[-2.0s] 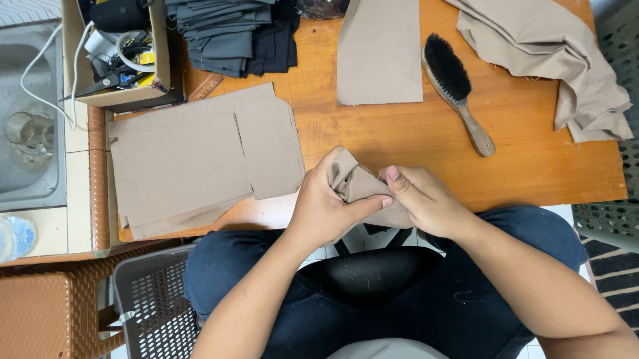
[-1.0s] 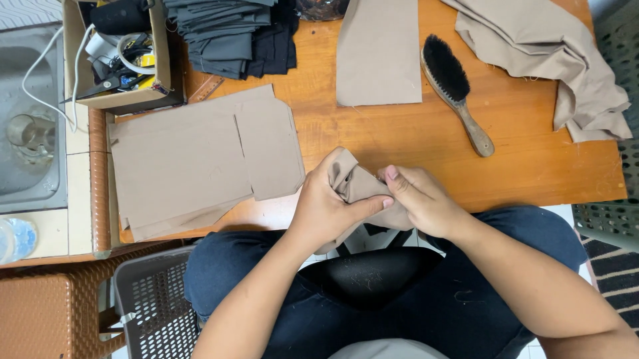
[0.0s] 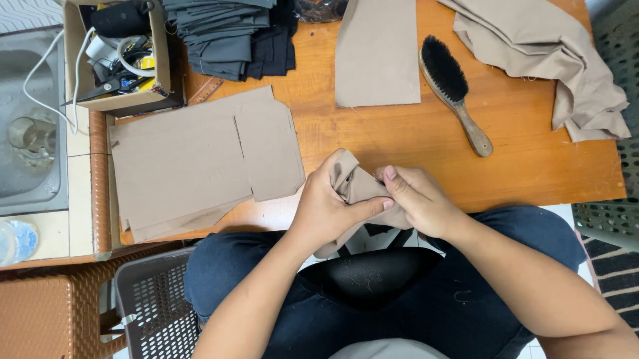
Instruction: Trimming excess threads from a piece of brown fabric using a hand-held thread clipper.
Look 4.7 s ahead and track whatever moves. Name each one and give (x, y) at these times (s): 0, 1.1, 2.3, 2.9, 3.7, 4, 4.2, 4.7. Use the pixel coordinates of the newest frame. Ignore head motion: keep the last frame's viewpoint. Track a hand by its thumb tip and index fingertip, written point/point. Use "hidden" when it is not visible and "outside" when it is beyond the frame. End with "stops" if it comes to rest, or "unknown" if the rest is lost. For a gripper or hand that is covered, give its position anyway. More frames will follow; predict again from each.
black thread clipper: hidden (388, 180) (422, 185) (416, 189) (423, 185) (422, 183) (421, 179) (413, 182)
left hand: (388, 206)/(355, 185) (385, 197)/(351, 181) (301, 149)/(303, 162) (320, 154)/(332, 171) (378, 216)/(351, 191) (375, 215)/(353, 187) (376, 214)/(354, 186) (381, 216)/(359, 190)
right hand: (393, 167)/(387, 204) (398, 181)/(375, 187) (410, 191)/(413, 200) (409, 197)/(411, 204) (389, 197)/(385, 191) (385, 195)/(385, 189) (388, 189)/(383, 184) (379, 191)/(376, 182)

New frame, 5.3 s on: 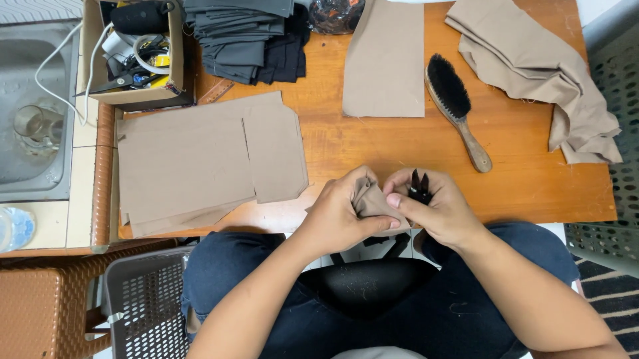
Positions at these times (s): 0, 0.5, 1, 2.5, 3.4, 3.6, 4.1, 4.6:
brown fabric piece: (373, 205) (368, 201) (362, 196) (362, 195) (364, 194) (365, 195) (371, 199) (370, 199)
black thread clipper: (419, 189) (423, 194) (393, 197) hidden hidden hidden hidden hidden
left hand: (390, 224)/(374, 194) (379, 214)/(362, 192) (376, 205)/(355, 186) (375, 202)/(354, 183) (377, 200)/(352, 185) (386, 204)/(362, 184) (392, 214)/(369, 189) (393, 214)/(368, 189)
right hand: (388, 196)/(383, 187) (421, 166)/(393, 181) (402, 185)/(385, 213) (400, 186)/(386, 215) (401, 182)/(388, 212) (401, 181)/(384, 210) (397, 177)/(396, 216) (394, 174)/(396, 215)

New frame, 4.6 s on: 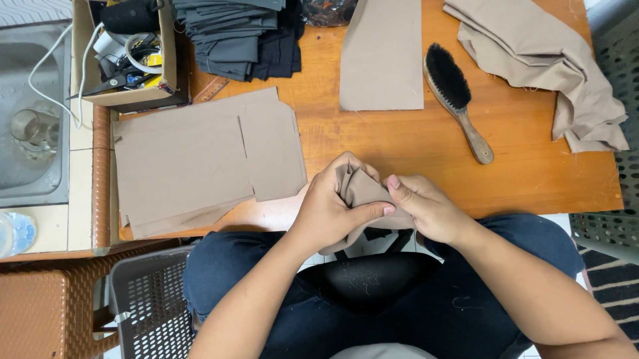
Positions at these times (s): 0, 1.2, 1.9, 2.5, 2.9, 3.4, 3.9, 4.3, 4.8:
brown fabric piece: (365, 196) (366, 196) (366, 198) (365, 197) (365, 196) (369, 208) (356, 208) (356, 199) (356, 205)
black thread clipper: hidden hidden hidden hidden hidden (417, 184) (417, 196) (418, 198) (390, 193)
left hand: (390, 211)/(363, 186) (391, 211)/(365, 185) (395, 216)/(368, 184) (394, 217)/(368, 185) (393, 216)/(369, 183) (371, 192)/(369, 178) (336, 160)/(351, 173) (379, 213)/(358, 189) (377, 200)/(358, 188)
right hand: (391, 170)/(393, 211) (388, 167)/(388, 208) (391, 169)/(386, 209) (391, 169)/(387, 206) (393, 164)/(374, 207) (389, 183)/(395, 199) (389, 196)/(401, 212) (388, 198)/(403, 212) (401, 183)/(374, 206)

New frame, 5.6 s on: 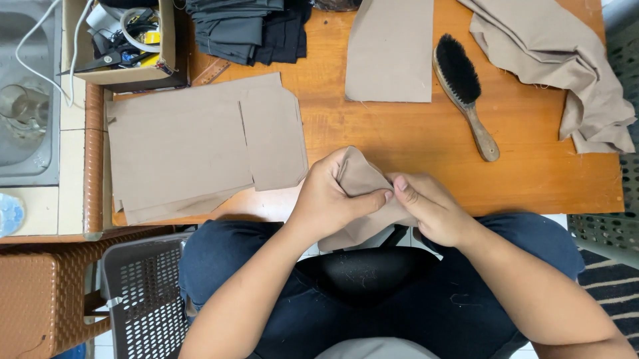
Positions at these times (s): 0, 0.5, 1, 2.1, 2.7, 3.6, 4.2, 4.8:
black thread clipper: hidden hidden hidden hidden hidden hidden (413, 184) (443, 157)
left hand: (383, 196)/(371, 182) (385, 197)/(372, 181) (386, 197)/(374, 181) (385, 194)/(373, 180) (387, 193)/(373, 180) (386, 191)/(370, 178) (359, 165)/(364, 157) (328, 137)/(340, 150)
right hand: (403, 179)/(372, 200) (401, 177)/(375, 205) (403, 178)/(382, 208) (404, 175)/(380, 204) (399, 174)/(379, 206) (397, 170)/(377, 209) (381, 192)/(385, 183) (408, 165)/(408, 155)

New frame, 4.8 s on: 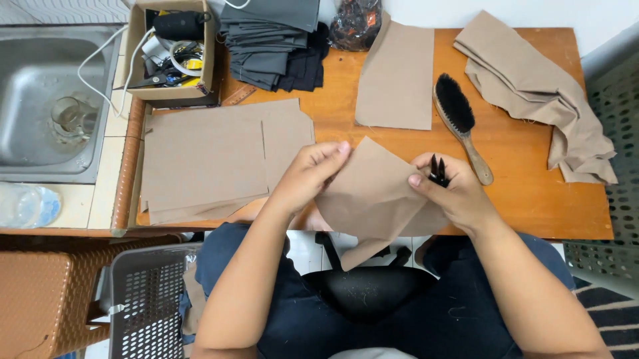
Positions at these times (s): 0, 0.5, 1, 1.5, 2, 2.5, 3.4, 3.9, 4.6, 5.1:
brown fabric piece: (371, 197) (387, 190) (409, 186) (400, 163) (397, 162) (409, 163) (385, 169) (379, 165) (379, 158) (376, 163)
black thread clipper: (438, 174) (460, 146) (476, 131) (543, 115) (516, 132) (517, 127) (478, 161) (492, 157) (502, 151) (495, 144)
left hand: (344, 150)/(353, 162) (345, 163)/(339, 152) (379, 188)/(381, 168) (332, 174)/(340, 166) (324, 140)/(329, 135) (335, 143)/(357, 142) (311, 148)/(338, 142) (317, 155)/(306, 149) (316, 145)/(299, 101) (310, 144)/(295, 109)
right hand: (409, 179)/(409, 172) (424, 150)/(428, 137) (434, 133)/(437, 123) (499, 102)/(508, 96) (492, 120)/(499, 115) (502, 117)/(504, 114) (487, 122)/(470, 110) (467, 135)/(478, 133) (473, 134)/(485, 126) (463, 129)/(477, 121)

